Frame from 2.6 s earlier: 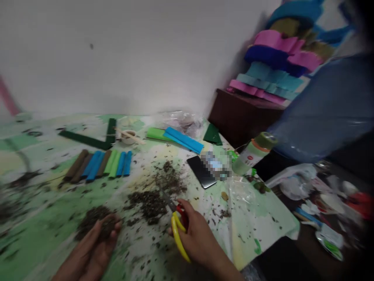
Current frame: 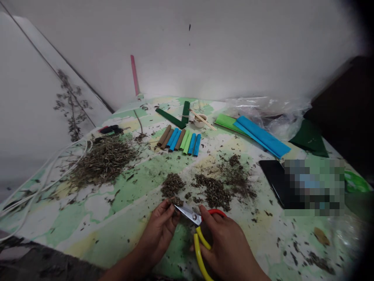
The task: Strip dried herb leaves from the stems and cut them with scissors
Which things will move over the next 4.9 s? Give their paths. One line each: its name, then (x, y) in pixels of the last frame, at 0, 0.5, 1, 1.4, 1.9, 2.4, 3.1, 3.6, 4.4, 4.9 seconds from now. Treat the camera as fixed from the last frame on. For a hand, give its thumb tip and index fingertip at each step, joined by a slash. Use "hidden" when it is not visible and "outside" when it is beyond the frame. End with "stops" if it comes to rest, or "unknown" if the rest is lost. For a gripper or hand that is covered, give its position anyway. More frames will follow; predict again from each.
right hand: (200, 243)/(198, 208) (201, 240)/(199, 210) (197, 239)/(200, 200) (197, 240)/(199, 200) (200, 240)/(197, 208) (200, 240)/(198, 211) (198, 239)/(200, 199) (199, 242)/(197, 205) (200, 239)/(199, 207) (197, 241)/(198, 201)

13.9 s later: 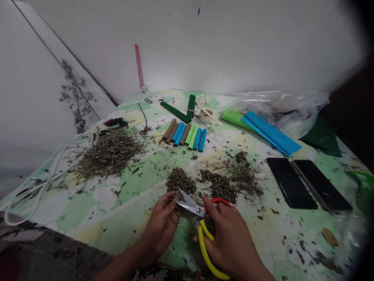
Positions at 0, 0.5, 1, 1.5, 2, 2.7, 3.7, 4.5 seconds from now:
scissors with red and yellow handles: (202, 214) (201, 215) (202, 220) (203, 218) (203, 215) (201, 221) (238, 198) (260, 196)
small pile of dried herb leaves: (221, 186) (221, 186) (221, 186) (221, 186) (221, 186) (221, 186) (221, 186) (231, 192)
left hand: (178, 198)/(174, 192) (180, 202)/(175, 195) (182, 201)/(178, 196) (181, 201)/(177, 195) (181, 203)/(176, 196) (181, 204)/(177, 200) (180, 192)/(179, 189) (235, 194)/(228, 175)
right hand: (201, 233)/(203, 197) (202, 234)/(201, 198) (203, 238)/(201, 206) (202, 233)/(203, 207) (202, 234)/(203, 197) (202, 239)/(200, 207) (235, 205)/(243, 185) (260, 203)/(272, 186)

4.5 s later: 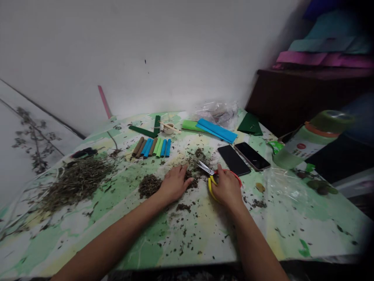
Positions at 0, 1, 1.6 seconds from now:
left hand: (192, 178)/(188, 167) (207, 191)/(205, 178) (193, 182)/(193, 180)

